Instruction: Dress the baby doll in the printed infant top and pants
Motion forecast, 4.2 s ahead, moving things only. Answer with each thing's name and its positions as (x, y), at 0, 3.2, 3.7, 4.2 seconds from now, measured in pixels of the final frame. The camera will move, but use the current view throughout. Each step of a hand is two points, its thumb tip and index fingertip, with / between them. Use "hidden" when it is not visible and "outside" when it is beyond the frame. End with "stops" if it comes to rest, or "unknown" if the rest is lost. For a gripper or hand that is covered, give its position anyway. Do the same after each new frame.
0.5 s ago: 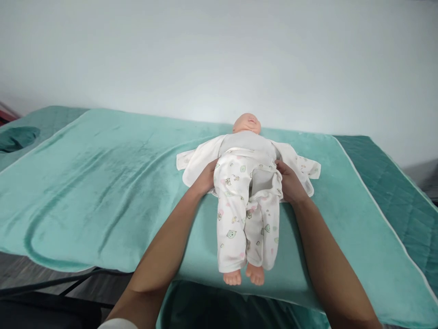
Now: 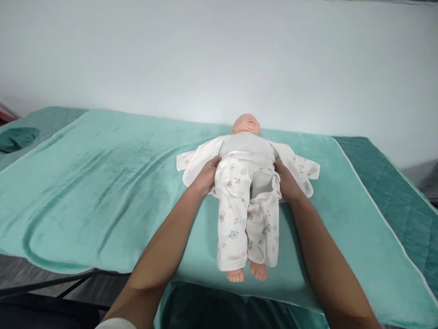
right hand: (262, 170)/(261, 162) (254, 167)/(249, 158) (259, 160)/(256, 160) (268, 163)/(270, 160)

